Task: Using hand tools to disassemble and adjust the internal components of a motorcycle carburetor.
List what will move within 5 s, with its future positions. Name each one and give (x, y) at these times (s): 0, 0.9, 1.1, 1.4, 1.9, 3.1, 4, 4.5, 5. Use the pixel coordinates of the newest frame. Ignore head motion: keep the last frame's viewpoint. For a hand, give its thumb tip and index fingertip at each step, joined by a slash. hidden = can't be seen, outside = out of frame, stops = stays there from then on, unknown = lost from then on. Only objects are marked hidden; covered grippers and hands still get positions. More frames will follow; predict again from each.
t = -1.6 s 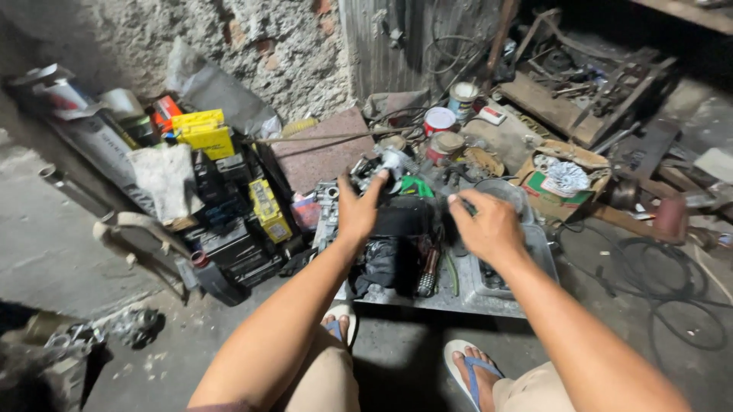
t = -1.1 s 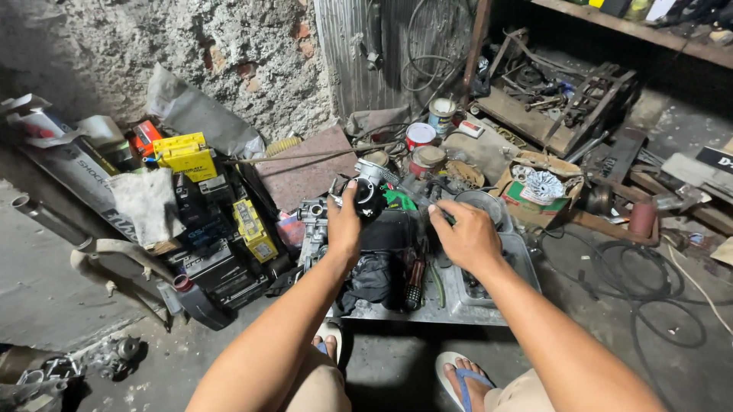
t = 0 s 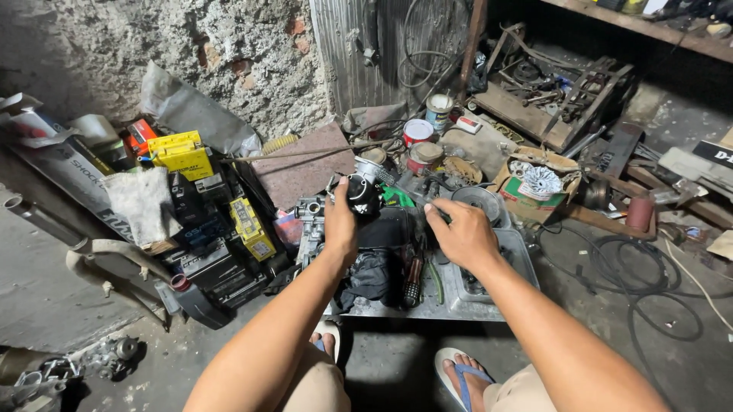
metal motorcycle carburetor: (360, 190) (355, 192) (357, 190) (360, 192) (358, 191) (371, 199) (375, 197) stops
left hand: (351, 176)/(348, 188) (340, 176)/(347, 184) (344, 174)/(351, 180) (341, 188)/(344, 192) (342, 176)/(348, 180) (399, 205)/(355, 184) (392, 218)/(360, 178) (395, 226)/(373, 178) (390, 227)/(369, 180)

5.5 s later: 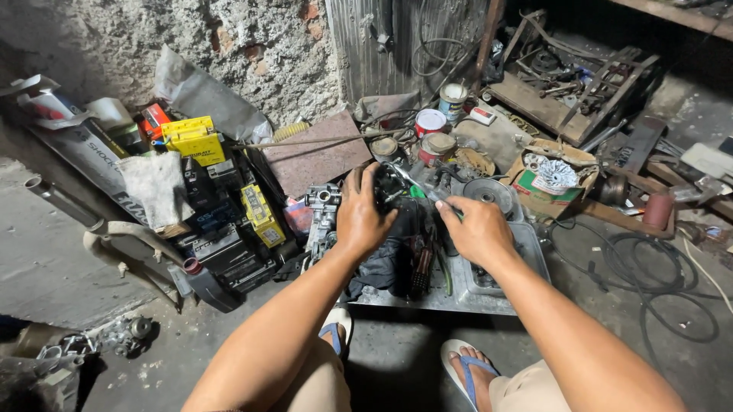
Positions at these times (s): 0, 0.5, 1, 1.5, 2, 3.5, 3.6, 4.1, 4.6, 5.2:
metal motorcycle carburetor: (385, 188) (381, 182) (383, 180) (383, 179) (387, 181) (378, 183) (381, 184) (373, 179) (363, 172) (368, 176)
left hand: (394, 216)/(375, 168) (391, 213)/(367, 164) (393, 208)/(370, 162) (394, 208)/(367, 163) (399, 209)/(375, 163) (394, 207)/(362, 166) (395, 213)/(368, 168) (392, 200)/(357, 161) (379, 191)/(336, 167) (388, 190)/(346, 170)

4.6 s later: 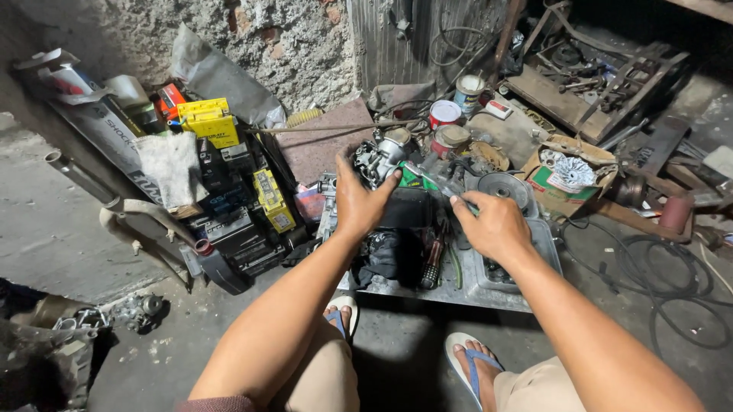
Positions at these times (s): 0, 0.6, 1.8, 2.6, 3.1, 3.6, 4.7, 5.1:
metal motorcycle carburetor: (380, 159) (386, 164) (393, 167) (397, 170) (395, 169) (402, 171) (400, 170) (393, 168)
left hand: (396, 180)/(353, 153) (406, 178)/(363, 156) (413, 186)/(372, 151) (414, 192)/(378, 152) (413, 192)/(378, 151) (419, 192)/(385, 151) (417, 190)/(382, 150) (410, 189)/(374, 150)
right hand: (456, 206)/(462, 205) (461, 192)/(462, 188) (455, 198)/(461, 199) (447, 210)/(448, 211) (450, 209)/(457, 204) (449, 204)/(455, 196) (448, 206)/(456, 196) (458, 203)/(465, 195)

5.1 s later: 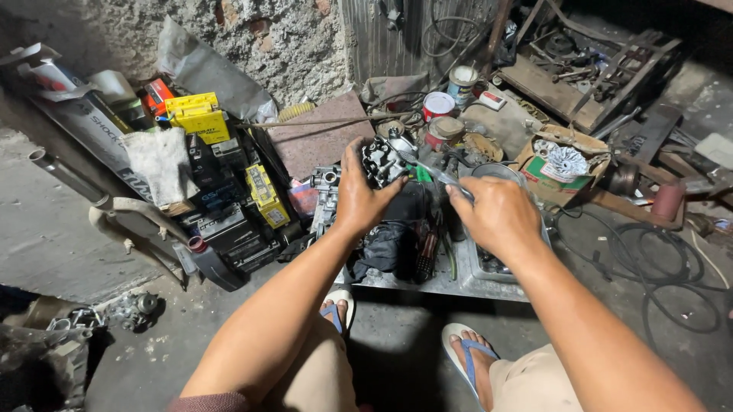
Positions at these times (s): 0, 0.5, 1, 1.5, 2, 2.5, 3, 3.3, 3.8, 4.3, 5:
small cleaning brush: (439, 174) (437, 187) (432, 187) (435, 181) (434, 178) (431, 186) (432, 188) (435, 187) (438, 178) (433, 186) (434, 174)
right hand: (451, 194)/(457, 186) (447, 201)/(454, 192) (441, 201)/(447, 192) (447, 199)/(455, 190) (445, 199)/(454, 188) (442, 204)/(449, 197) (441, 205)/(448, 200) (444, 207)/(450, 202) (449, 196)/(456, 188) (445, 200)/(447, 191) (449, 193)/(449, 171)

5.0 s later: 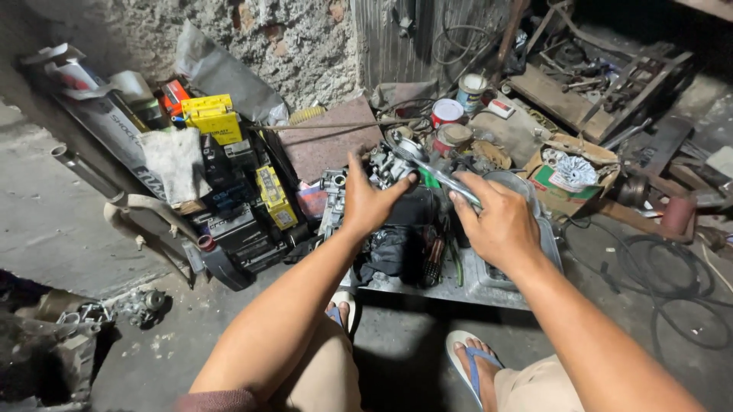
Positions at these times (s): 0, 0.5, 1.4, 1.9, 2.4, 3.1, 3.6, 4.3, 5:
metal motorcycle carburetor: (391, 162) (406, 167) (391, 170) (392, 162) (393, 156) (378, 157) (372, 152) (379, 161) (388, 164)
small cleaning brush: (442, 179) (440, 177) (422, 197) (423, 178) (438, 186) (451, 168) (449, 164) (446, 171) (456, 175)
left hand: (411, 180)/(366, 149) (420, 188)/(382, 152) (407, 195)/(356, 161) (414, 187)/(367, 156) (413, 184)/(364, 157) (385, 153)/(347, 154) (347, 135)/(348, 153) (350, 144)/(372, 154) (361, 145)/(379, 157)
right hand: (457, 198)/(457, 176) (456, 200)/(457, 189) (437, 215)/(437, 209) (438, 208)/(439, 196) (445, 201)/(449, 190) (469, 188)/(462, 170) (470, 180)/(464, 167) (463, 184)/(464, 180) (473, 187)/(475, 180)

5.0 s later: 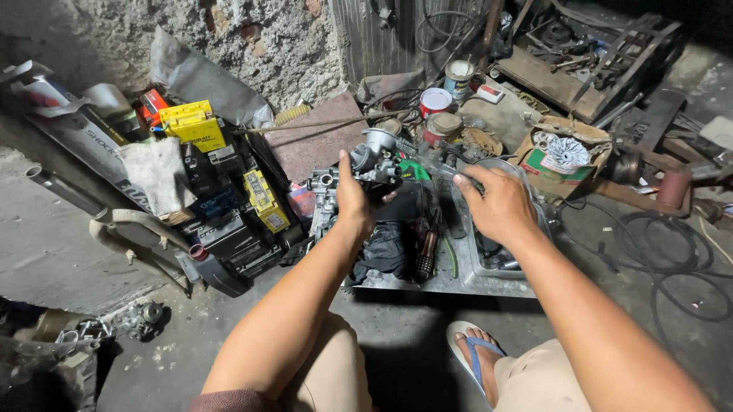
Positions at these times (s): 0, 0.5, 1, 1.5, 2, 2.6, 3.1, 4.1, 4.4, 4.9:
metal motorcycle carburetor: (374, 162) (384, 167) (363, 157) (373, 160) (369, 159) (359, 158) (373, 159) (382, 170) (390, 176) (386, 174)
small cleaning brush: (444, 169) (437, 166) (441, 191) (431, 221) (431, 220) (444, 163) (432, 165) (443, 167) (442, 173) (435, 172)
left hand: (345, 146)/(366, 156) (374, 151)/(351, 160) (330, 145)/(357, 150) (350, 143)/(363, 154) (341, 143)/(353, 163) (316, 142)/(344, 158) (338, 145)/(363, 159) (362, 137)/(374, 158) (375, 141)/(375, 164) (362, 146)/(382, 174)
right hand: (462, 181)/(465, 173) (453, 178)/(456, 176) (454, 211)/(458, 198) (443, 229)/(449, 229) (443, 230)/(448, 227) (459, 176)/(467, 185) (442, 173)/(456, 181) (461, 169)/(473, 175) (461, 175)/(469, 180) (456, 177)/(470, 174)

